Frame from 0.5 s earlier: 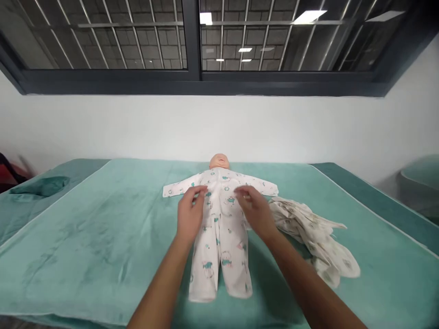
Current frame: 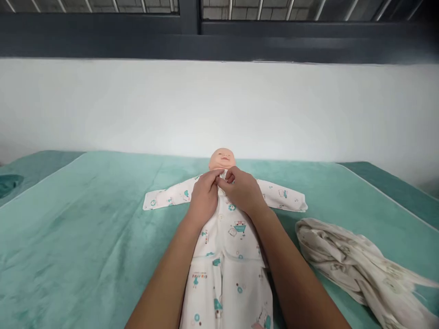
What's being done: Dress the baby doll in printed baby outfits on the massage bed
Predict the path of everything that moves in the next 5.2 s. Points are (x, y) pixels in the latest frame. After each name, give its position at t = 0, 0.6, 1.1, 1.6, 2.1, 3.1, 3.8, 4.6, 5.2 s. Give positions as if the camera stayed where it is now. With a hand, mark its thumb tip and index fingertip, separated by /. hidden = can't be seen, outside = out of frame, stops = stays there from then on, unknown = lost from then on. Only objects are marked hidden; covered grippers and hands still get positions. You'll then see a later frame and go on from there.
white baby shirt with teal print: (226, 217) (226, 214) (226, 216) (226, 217) (226, 217) (227, 218) (226, 218) (253, 207) (198, 207)
left hand: (215, 180)/(224, 172) (218, 190)/(226, 189) (227, 199)/(227, 198) (221, 197)/(230, 195) (221, 194)/(225, 198) (230, 227)/(228, 221) (215, 189)/(205, 197) (196, 184)/(190, 184) (187, 189)/(193, 180)
right hand: (220, 179)/(228, 183) (236, 185)/(229, 175) (232, 195)/(232, 197) (232, 195)/(232, 196) (232, 195)/(229, 195) (235, 222)/(238, 222) (225, 203)/(228, 207) (266, 185)/(266, 192) (220, 204)/(219, 185)

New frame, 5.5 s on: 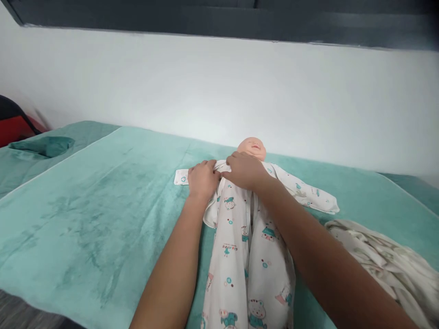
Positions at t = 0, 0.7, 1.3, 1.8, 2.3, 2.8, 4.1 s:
baby doll with white cloth body: (248, 200) (258, 196) (261, 198) (254, 195) (257, 192) (249, 194) (245, 191)
white baby shirt with teal print: (218, 190) (216, 191) (215, 195) (218, 193) (295, 194) (294, 200) (288, 198)
left hand: (217, 173)/(220, 167) (204, 167)/(207, 159) (204, 173)/(209, 156) (203, 173)/(207, 163) (283, 179)/(283, 180) (285, 189)/(283, 181) (247, 170)/(244, 163)
right hand: (227, 173)/(229, 169) (234, 165)/(233, 158) (236, 164)/(235, 159) (281, 177)/(275, 168) (288, 184)/(286, 173) (292, 182)/(295, 175) (269, 184)/(267, 173)

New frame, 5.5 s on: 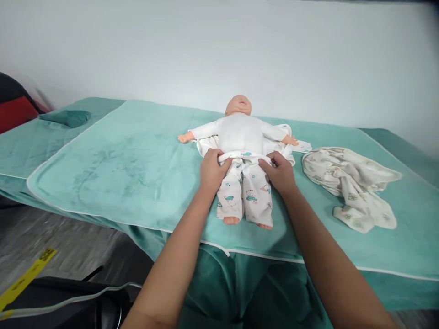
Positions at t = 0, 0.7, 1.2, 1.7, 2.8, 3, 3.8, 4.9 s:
baby doll with white cloth body: (241, 140) (241, 140) (241, 140) (241, 140) (246, 141) (247, 140) (258, 140) (258, 140)
white baby pants with teal print: (246, 186) (244, 190) (244, 192) (245, 198) (249, 194) (249, 189) (254, 212) hidden
left hand: (230, 159)/(224, 157) (231, 158)/(222, 170) (236, 173)/(226, 168) (227, 182)/(223, 185) (242, 224)/(239, 179) (242, 212)/(236, 174) (235, 217)/(240, 188) (271, 316)/(259, 232)
right hand: (259, 162)/(266, 165) (259, 172)/(267, 178) (256, 182)/(261, 176) (262, 186)/(267, 190) (248, 220)/(272, 181) (246, 212)/(266, 177) (262, 217)/(268, 213) (329, 266)/(293, 222)

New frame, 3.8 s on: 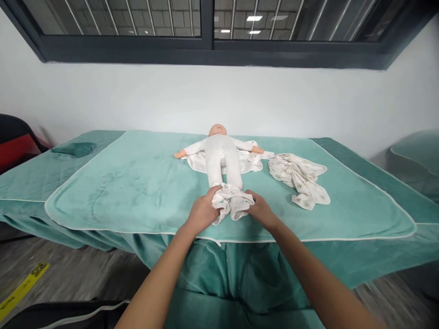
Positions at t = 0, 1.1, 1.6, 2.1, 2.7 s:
white baby pants with teal print: (230, 202) (224, 213) (214, 172) (200, 178) (193, 182)
left hand: (219, 208)/(221, 188) (214, 208)/(215, 190) (213, 133)/(205, 132) (181, 136)/(172, 119) (203, 171)/(205, 165)
right hand: (239, 207)/(243, 204) (251, 206)/(238, 191) (230, 129)/(231, 134) unknown

